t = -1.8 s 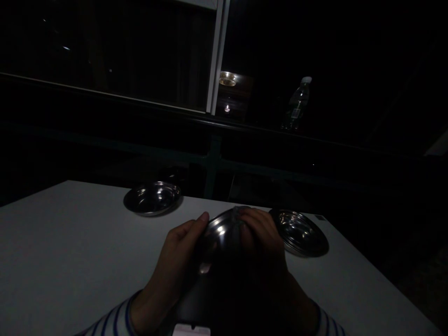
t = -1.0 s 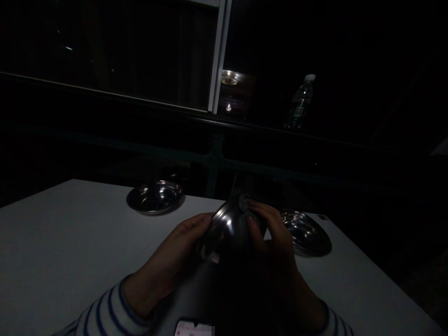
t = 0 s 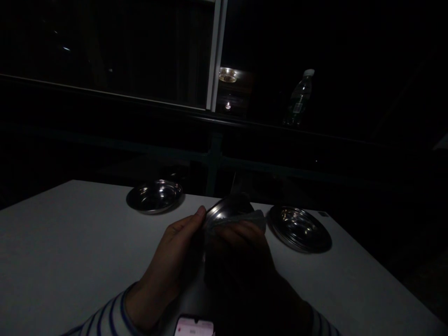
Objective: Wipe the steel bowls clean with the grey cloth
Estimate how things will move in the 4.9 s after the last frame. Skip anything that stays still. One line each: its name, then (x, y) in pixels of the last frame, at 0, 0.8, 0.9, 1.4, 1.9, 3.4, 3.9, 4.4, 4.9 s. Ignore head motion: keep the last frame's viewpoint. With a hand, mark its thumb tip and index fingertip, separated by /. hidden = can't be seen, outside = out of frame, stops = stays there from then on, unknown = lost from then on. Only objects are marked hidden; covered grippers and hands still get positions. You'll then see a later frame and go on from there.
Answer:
steel bowl: (230, 227) (221, 228) (219, 230) (222, 237) (226, 240) stops
grey cloth: (237, 222) (226, 232) (229, 225) (234, 222) (235, 222) (236, 222) (240, 220) (237, 219) (233, 216)
left hand: (209, 210)/(214, 229) (204, 209)/(216, 219) (205, 209)/(216, 220) (210, 212)/(218, 229) (213, 215)/(219, 232) (213, 215)/(213, 239) (211, 213)/(214, 240) (211, 213)/(215, 240) (214, 214)/(218, 236)
right hand: (227, 254)/(221, 236) (219, 264)/(209, 246) (220, 260)/(211, 243) (226, 247)/(221, 231) (231, 241)/(226, 225) (221, 255)/(216, 236) (232, 236)/(227, 222) (220, 253)/(215, 237) (229, 242)/(222, 227)

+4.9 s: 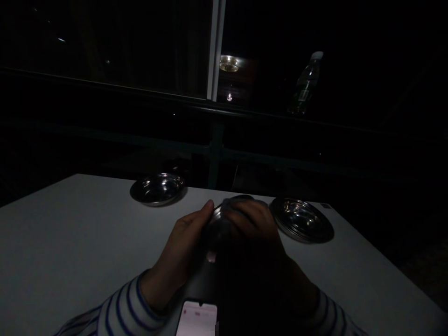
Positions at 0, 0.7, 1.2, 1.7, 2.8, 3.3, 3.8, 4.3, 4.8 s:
steel bowl: (231, 229) (230, 222) (227, 223) (229, 219) (228, 225) (230, 225) (230, 227) (227, 222) (226, 218)
grey cloth: (234, 206) (242, 204) (244, 206) hidden (244, 208) (241, 207) (240, 213) (236, 215) (233, 218)
left hand: (216, 204)/(220, 225) (215, 203)/(224, 210) (212, 204)/(220, 212) (213, 203)/(221, 214) (210, 205)/(218, 225) (208, 203)/(220, 225) (208, 204)/(215, 227) (208, 206)/(216, 222) (209, 206)/(219, 208)

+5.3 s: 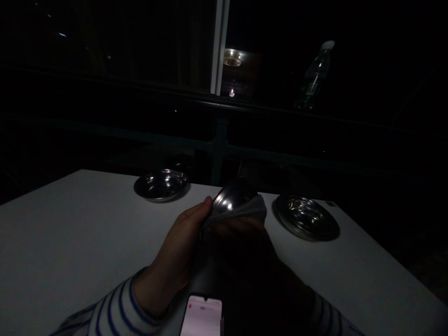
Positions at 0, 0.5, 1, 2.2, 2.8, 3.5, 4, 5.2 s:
steel bowl: (232, 212) (233, 225) (231, 229) (238, 226) (227, 218) (230, 224) (233, 213) (238, 209)
grey cloth: (239, 213) (242, 206) (247, 200) (248, 210) (248, 201) (257, 200) (239, 216) (245, 214)
left hand: (217, 201)/(226, 207) (213, 198)/(230, 221) (210, 197)/(217, 228) (210, 198)/(212, 228) (210, 197)/(219, 204) (211, 199)/(222, 210) (213, 198)/(223, 208) (214, 198)/(229, 205)
right hand: (218, 249)/(210, 235) (227, 240)/(222, 223) (240, 226)/(233, 210) (228, 246)/(221, 228) (241, 230)/(233, 215) (252, 224)/(242, 211) (219, 245)/(211, 232) (227, 242)/(217, 229)

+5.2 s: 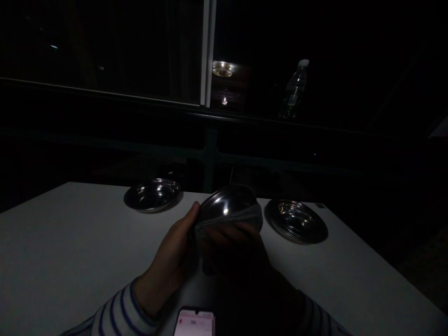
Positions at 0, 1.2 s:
steel bowl: (227, 217) (229, 229)
grey cloth: (232, 222) (236, 211)
left hand: (203, 207)/(218, 214) (209, 213)/(217, 225)
right hand: (215, 251)/(205, 238) (227, 234)/(222, 218)

